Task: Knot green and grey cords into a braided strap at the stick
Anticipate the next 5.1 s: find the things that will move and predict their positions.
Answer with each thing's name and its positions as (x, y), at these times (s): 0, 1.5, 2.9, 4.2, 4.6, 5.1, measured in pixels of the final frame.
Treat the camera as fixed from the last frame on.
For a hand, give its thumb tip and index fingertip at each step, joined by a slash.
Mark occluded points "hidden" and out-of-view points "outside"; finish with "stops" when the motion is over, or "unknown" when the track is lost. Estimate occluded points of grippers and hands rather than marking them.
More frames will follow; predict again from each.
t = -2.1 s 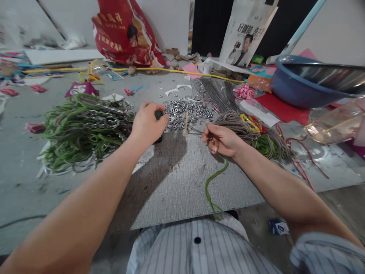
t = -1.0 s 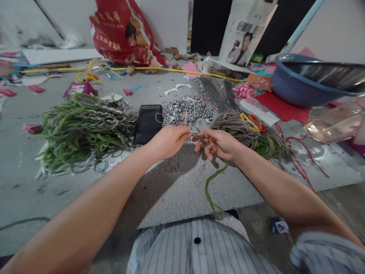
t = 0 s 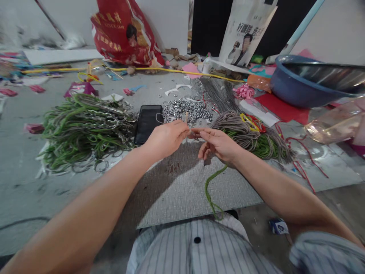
green cord: (208, 183) (208, 183) (207, 137) (207, 142) (204, 144) (200, 147)
left hand: (188, 132)/(186, 137) (159, 138)/(164, 130) (188, 129)/(186, 137) (181, 131)/(180, 137) (181, 128)/(180, 138) (182, 130)/(178, 141)
right hand: (198, 134)/(190, 132) (209, 134)/(205, 128) (202, 118)/(205, 129) (209, 106)/(209, 110) (183, 140)/(184, 145) (208, 113)/(205, 112)

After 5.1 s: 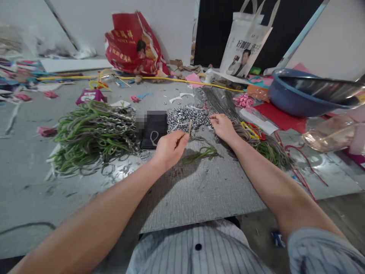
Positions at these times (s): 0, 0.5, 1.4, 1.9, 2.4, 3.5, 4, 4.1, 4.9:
green cord: (204, 153) (203, 153) (196, 155) (202, 155) (204, 154) (209, 155) (206, 153) (204, 153) (199, 156)
thin metal wire: hidden hidden (198, 109) (206, 111) (206, 120) (207, 144) (242, 121) (209, 141) (202, 149)
left hand: (188, 137)/(183, 147) (191, 142)/(184, 151) (198, 143)/(200, 145) (196, 139)/(195, 144) (199, 143)/(198, 148) (205, 154)/(203, 160) (198, 144)/(198, 147) (193, 132)/(197, 137) (200, 147)/(205, 148)
right hand: (211, 121)/(207, 119) (214, 115)/(217, 114) (194, 148)/(197, 152) (210, 137)/(206, 142) (223, 106)/(214, 115) (209, 130)/(209, 134) (216, 129)/(217, 132) (213, 134)/(213, 136) (201, 146)/(201, 149)

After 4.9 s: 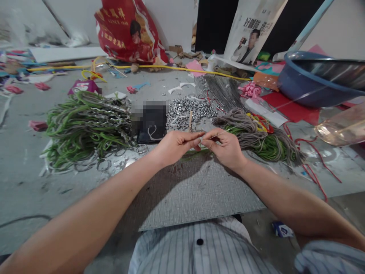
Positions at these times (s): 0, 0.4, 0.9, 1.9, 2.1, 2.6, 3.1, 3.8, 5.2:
green cord: (200, 151) (205, 152) (210, 150) (205, 151) (206, 152) (210, 150) (197, 154) (209, 146) (200, 153)
thin metal wire: (204, 143) (229, 106) (211, 140) (200, 145) (203, 143) (208, 129) (198, 145) (200, 142) hidden
left hand: (201, 141)/(206, 142) (202, 155)/(201, 162) (197, 144)/(206, 142) (200, 151)/(209, 146) (204, 153)/(203, 162) (201, 144)/(212, 142) (194, 128)/(199, 116) (201, 136)/(207, 128) (203, 135)/(198, 167)
right hand: (202, 140)/(202, 143) (200, 141)/(204, 144) (219, 122)/(221, 127) (201, 142)/(204, 145) (200, 142)/(205, 143) (218, 124)/(220, 130) (199, 145)/(201, 148) (197, 150)/(205, 129) (199, 148)/(201, 142)

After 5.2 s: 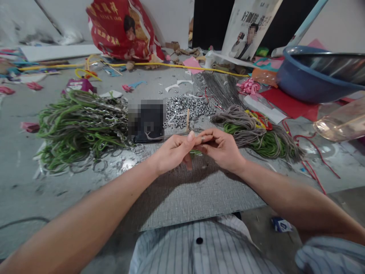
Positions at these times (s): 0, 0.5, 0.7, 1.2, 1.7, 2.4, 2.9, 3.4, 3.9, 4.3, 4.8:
left hand: (199, 133)/(196, 166) (203, 142)/(206, 141) (200, 139)/(202, 140) (199, 140)/(197, 147) (201, 140)/(197, 148) (200, 135)/(199, 132) (198, 141)/(194, 145) (200, 143)/(195, 149) (201, 144)/(196, 153) (203, 144)/(197, 152) (204, 142)/(199, 151)
right hand: (196, 147)/(198, 140) (193, 147)/(193, 137) (200, 140)/(194, 134) (196, 145)/(197, 143) (193, 145)/(196, 145) (201, 140)/(201, 141) (198, 140)/(200, 140) (203, 138)/(200, 144) (204, 136)/(201, 146) (202, 135)/(203, 146) (201, 135)/(201, 145)

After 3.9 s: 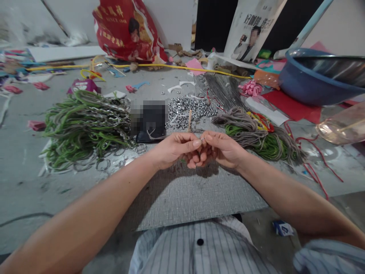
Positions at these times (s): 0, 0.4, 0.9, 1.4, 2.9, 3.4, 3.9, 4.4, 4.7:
left hand: (204, 144)/(198, 154) (205, 145)/(199, 153) (206, 143)/(201, 152) (205, 143)/(201, 153) (201, 136)/(199, 150) (199, 141)/(196, 146) (198, 155)/(190, 158) (194, 142)/(185, 148) (191, 142)/(186, 147)
right hand: (206, 137)/(203, 147) (204, 136)/(205, 147) (203, 136)/(203, 146) (201, 137)/(202, 147) (202, 137)/(205, 147) (201, 136)/(206, 148) (193, 145)/(204, 153) (196, 145)/(201, 149) (196, 142)/(200, 147)

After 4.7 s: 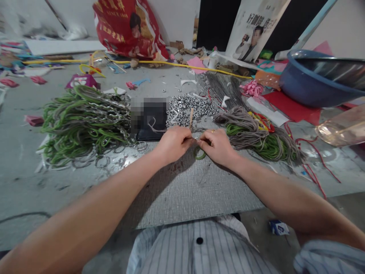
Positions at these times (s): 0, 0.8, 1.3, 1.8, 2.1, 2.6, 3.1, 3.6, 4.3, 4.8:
left hand: (192, 140)/(187, 146) (191, 144)/(190, 145) (188, 142)/(189, 143) (190, 146)/(189, 149) (192, 143)/(190, 146) (196, 134)/(193, 144) (201, 138)/(197, 145) (201, 133)/(197, 140) (200, 134)/(197, 145) (198, 133)/(194, 145)
right hand: (197, 141)/(201, 146) (200, 143)/(201, 146) (198, 141)/(198, 142) (200, 142)/(200, 146) (198, 141)/(199, 144) (197, 138)/(199, 135) (205, 134)/(202, 137) (211, 130)/(203, 139) (206, 135)/(205, 144) (208, 135)/(199, 143)

